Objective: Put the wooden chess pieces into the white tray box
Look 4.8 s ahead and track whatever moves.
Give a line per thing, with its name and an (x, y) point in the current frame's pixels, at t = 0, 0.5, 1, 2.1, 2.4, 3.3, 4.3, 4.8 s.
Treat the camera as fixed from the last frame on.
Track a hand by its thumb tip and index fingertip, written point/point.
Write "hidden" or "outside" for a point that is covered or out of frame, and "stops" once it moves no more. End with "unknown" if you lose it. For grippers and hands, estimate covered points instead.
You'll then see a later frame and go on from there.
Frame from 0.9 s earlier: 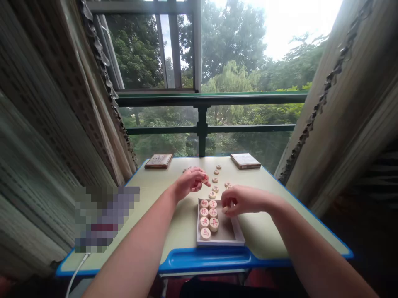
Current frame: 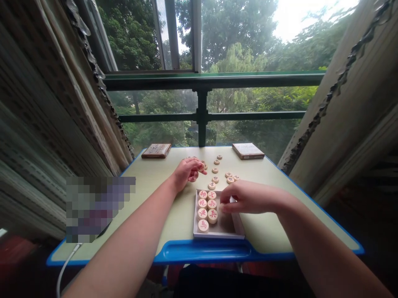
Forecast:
round wooden chess piece with red character: (223, 208) (226, 218) (227, 225) (224, 229) (224, 229) (215, 228) (214, 228) hidden
round wooden chess piece with red character: (203, 167) (203, 167) (203, 168) (203, 168) (202, 167) (204, 167) (215, 173) (215, 225)
left hand: (202, 164)/(201, 165) (202, 164)/(201, 165) (202, 165)/(201, 165) (202, 164)/(200, 163) (200, 162)/(200, 162) (204, 164)/(202, 164) (215, 171)/(210, 172) (211, 163)/(207, 164)
right hand: (226, 211)/(224, 212) (231, 218)/(227, 216) (230, 229)/(228, 220) (229, 232)/(228, 225) (229, 233)/(229, 225) (224, 230)/(224, 222) (214, 178)/(217, 173) (221, 237)/(220, 222)

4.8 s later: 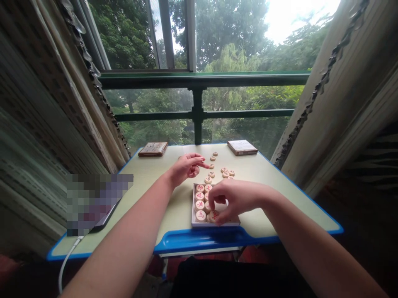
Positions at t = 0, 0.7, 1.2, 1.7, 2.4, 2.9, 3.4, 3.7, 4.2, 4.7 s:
left hand: (206, 157)/(203, 159) (203, 156)/(199, 159) (197, 165)/(198, 160) (196, 174)/(202, 166) (190, 155)/(178, 151) (194, 161)/(197, 159) (183, 169)/(192, 155) (183, 167)/(190, 159) (202, 164)/(204, 162) (199, 164)/(203, 165)
right hand: (217, 224)/(216, 211) (212, 216)/(213, 205) (223, 173)/(225, 171) (223, 172)/(221, 165) (213, 170)/(210, 165) (216, 171)/(211, 170) (222, 170)/(213, 166) (225, 170)/(216, 165) (219, 170)/(210, 171) (220, 166)/(215, 167)

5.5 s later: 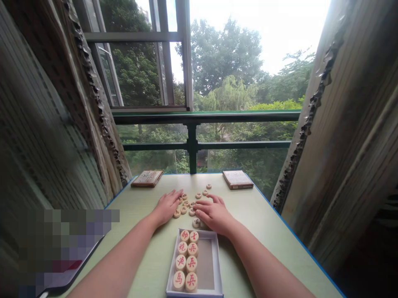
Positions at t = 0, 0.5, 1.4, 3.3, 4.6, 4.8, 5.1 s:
round wooden chess piece with black character: hidden hidden (199, 199) (210, 238) (211, 242) stops
left hand: (178, 199)/(182, 190) (187, 201)/(191, 198) (199, 206)/(200, 195) unknown
right hand: (197, 209)/(193, 208) (202, 203)/(201, 207) (198, 201)/(200, 196) (213, 249)/(209, 242) (209, 230)/(212, 229) (211, 210)/(214, 212) (212, 208)/(215, 210)

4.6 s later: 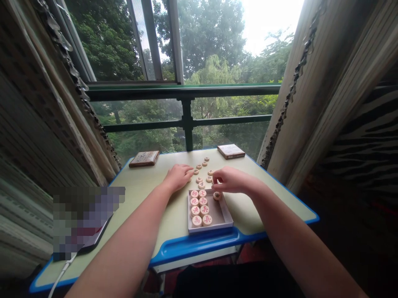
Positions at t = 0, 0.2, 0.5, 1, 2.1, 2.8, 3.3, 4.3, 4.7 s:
round wooden chess piece with black character: hidden hidden hidden hidden (208, 163) (217, 195) (220, 204) stops
left hand: (193, 172)/(194, 170) (198, 173)/(200, 174) (197, 172)/(200, 173) (195, 175)/(198, 177) (208, 166)/(206, 163) (216, 197)/(219, 197) (219, 200)/(221, 200) (191, 171)/(193, 167) (188, 173)/(191, 173)
right hand: (216, 187)/(217, 187) (215, 173)/(217, 175) (214, 172)/(217, 174) (214, 172)/(217, 174) (209, 166)/(210, 171) (218, 155)/(222, 167) (219, 154)/(226, 167) (215, 162)/(219, 169) (217, 178)/(214, 175)

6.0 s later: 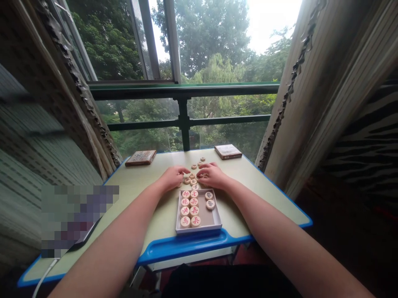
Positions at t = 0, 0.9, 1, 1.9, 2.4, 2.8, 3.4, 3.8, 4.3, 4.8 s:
round wooden chess piece with black character: hidden (197, 169) (197, 170) (208, 194) stops
left hand: (183, 175)/(191, 174) (196, 169)/(196, 168) (196, 169)/(197, 169) (194, 166)/(194, 170) (188, 169)/(188, 170) (193, 175)/(195, 176) (184, 178)/(186, 173) (176, 187)/(187, 178) (181, 182)/(187, 172) (181, 177)/(186, 172)
right hand: (198, 179)/(197, 176) (197, 174)/(196, 169) (198, 174)/(197, 169) (210, 198)/(208, 191) (205, 184)/(205, 179) (211, 178)/(210, 175) (207, 174)/(205, 172) (213, 179)/(204, 173) (209, 178)/(203, 177) (203, 173)/(199, 171)

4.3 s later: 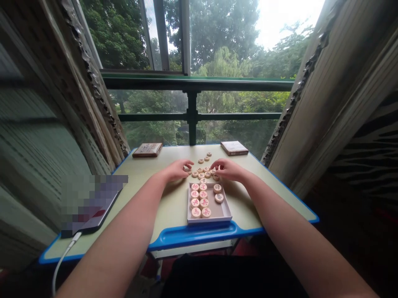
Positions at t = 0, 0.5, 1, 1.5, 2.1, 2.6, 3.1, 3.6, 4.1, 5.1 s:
left hand: (189, 175)/(194, 165) (189, 170)/(193, 166) (190, 167)/(193, 163) (195, 169)/(199, 170) (193, 169)/(199, 171) (188, 167)/(193, 165) (196, 168)/(196, 166) (195, 166)/(195, 163) (197, 170)/(199, 167) (201, 168)/(200, 169)
right hand: (217, 172)/(211, 171) (211, 168)/(207, 165) (217, 166)/(211, 165) (211, 170)/(210, 169) (209, 170)/(206, 169) (215, 170)/(211, 168) (218, 176)/(209, 168) (211, 171)/(208, 172) (211, 166)/(207, 166) (210, 170)/(208, 167)

